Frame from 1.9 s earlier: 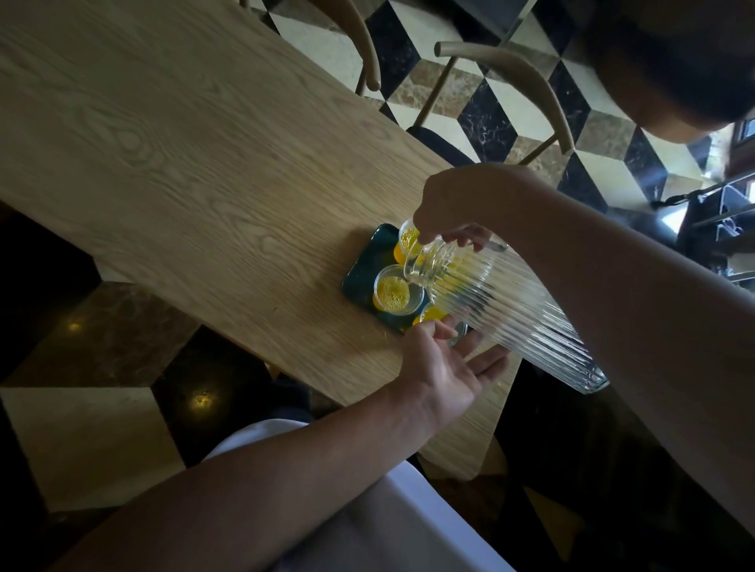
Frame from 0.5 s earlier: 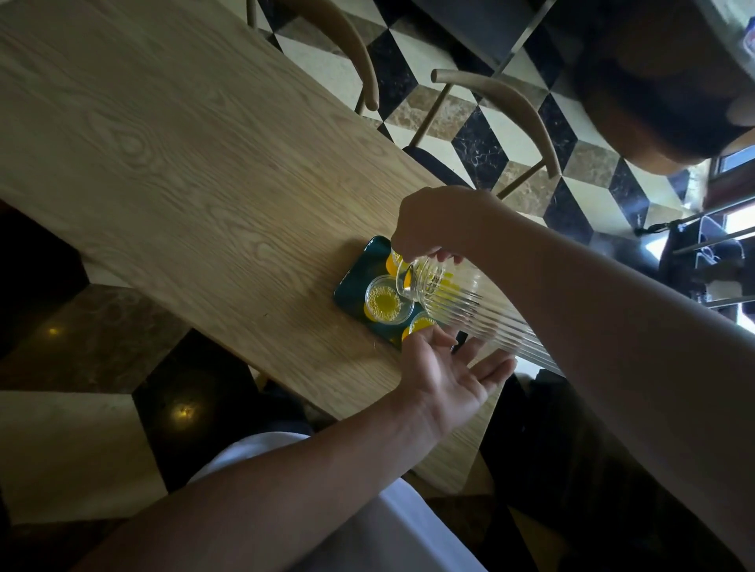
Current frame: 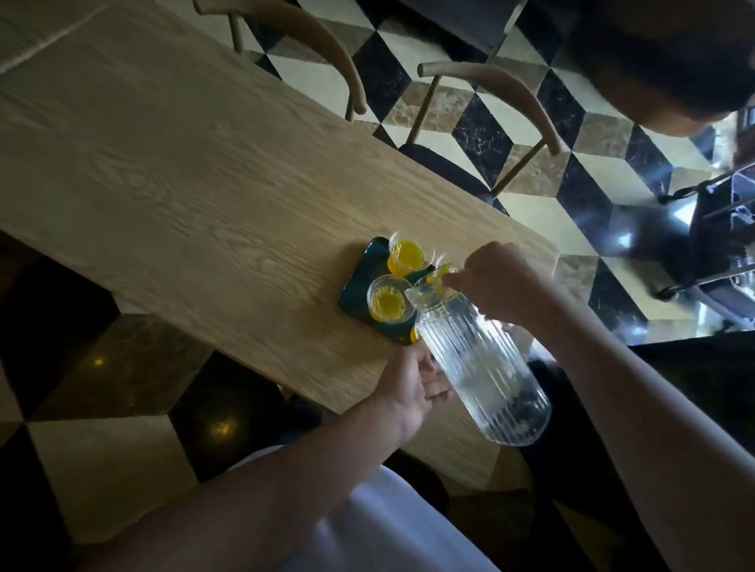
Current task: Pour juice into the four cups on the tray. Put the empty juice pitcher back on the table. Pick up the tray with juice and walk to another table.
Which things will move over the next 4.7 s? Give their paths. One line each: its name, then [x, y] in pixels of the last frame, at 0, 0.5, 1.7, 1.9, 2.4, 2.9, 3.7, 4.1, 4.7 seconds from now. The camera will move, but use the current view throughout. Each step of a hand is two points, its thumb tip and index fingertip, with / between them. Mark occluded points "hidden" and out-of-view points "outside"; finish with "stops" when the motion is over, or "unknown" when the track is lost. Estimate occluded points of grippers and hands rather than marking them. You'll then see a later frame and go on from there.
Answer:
clear ribbed glass pitcher: [480, 366] [339, 284] [317, 133] [317, 139] [319, 142] [334, 149] stops
dark green tray with four cups of juice: [395, 297] [395, 297] [395, 297] [395, 297] [395, 297] [395, 297] [419, 300] stops
left hand: [440, 360]/[436, 359] [302, 239]/[323, 258] [287, 142]/[302, 131] [288, 152]/[304, 138] [287, 148]/[293, 136] [326, 227]/[320, 211] [353, 279]/[361, 247] [349, 284]/[363, 248] [350, 283]/[368, 245]
right hand: [445, 275]/[474, 295] [376, 196]/[374, 229] [341, 135]/[341, 144] [340, 141]/[341, 147] [344, 143]/[347, 150] [463, 203]/[479, 184] [469, 352]/[485, 322] [470, 353]/[484, 319] [475, 354]/[489, 320]

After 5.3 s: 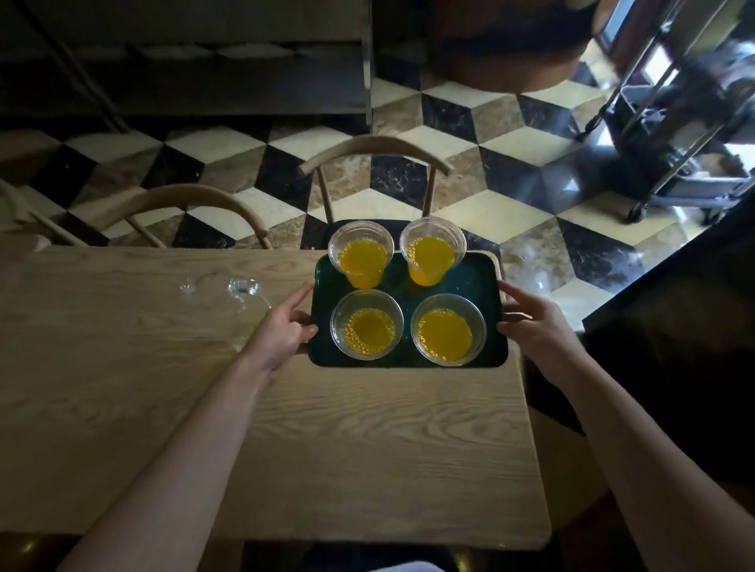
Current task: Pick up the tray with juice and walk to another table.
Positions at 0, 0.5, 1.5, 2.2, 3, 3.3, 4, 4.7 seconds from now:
dark green tray with four cups of juice: [407, 309] [417, 209] outside hidden hidden hidden hidden hidden
left hand: [313, 327]/[312, 280] [277, 232]/[283, 171] unknown
right hand: [501, 331]/[494, 283] [563, 222]/[536, 171] outside unknown

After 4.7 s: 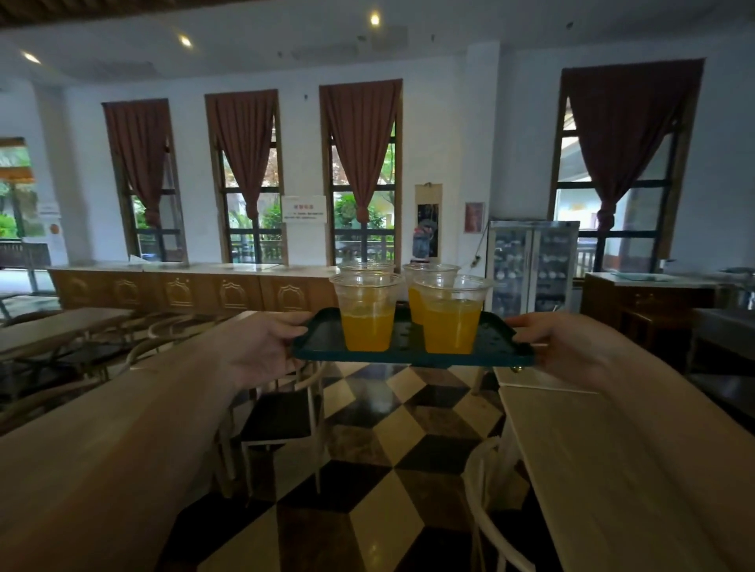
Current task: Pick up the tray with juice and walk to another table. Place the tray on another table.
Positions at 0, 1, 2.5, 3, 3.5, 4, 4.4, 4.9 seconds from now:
dark green tray with four cups of juice: [410, 339] [399, 267] [445, 252] [472, 255] [503, 258] [532, 271] [539, 288] [527, 322]
left hand: [307, 338]/[327, 327] [358, 264]/[366, 259] [425, 249]/[431, 247] [453, 251]/[459, 250] [486, 255]/[493, 253] [522, 267]/[529, 265] [531, 285]/[539, 282] [517, 317]/[526, 317]
right hand: [517, 344]/[499, 327] [441, 269]/[434, 263] [465, 255]/[464, 252] [489, 257]/[489, 255] [518, 261]/[519, 259] [541, 275]/[545, 273] [541, 293]/[549, 291] [527, 328]/[537, 329]

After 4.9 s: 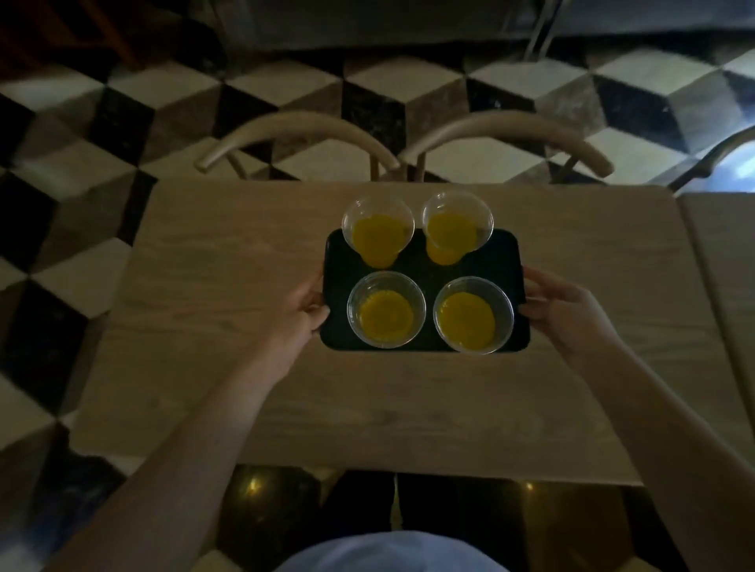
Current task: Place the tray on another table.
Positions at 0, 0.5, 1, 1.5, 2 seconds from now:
dark green tray with four cups of juice: [423, 290] [424, 328] [423, 320] stops
left hand: [325, 312]/[327, 273] [349, 345]/[344, 311] [350, 337]/[345, 302] stops
right hand: [527, 316]/[514, 275] [505, 356]/[489, 317] [502, 346]/[487, 306] [501, 344]/[487, 305] [504, 346]/[492, 309]

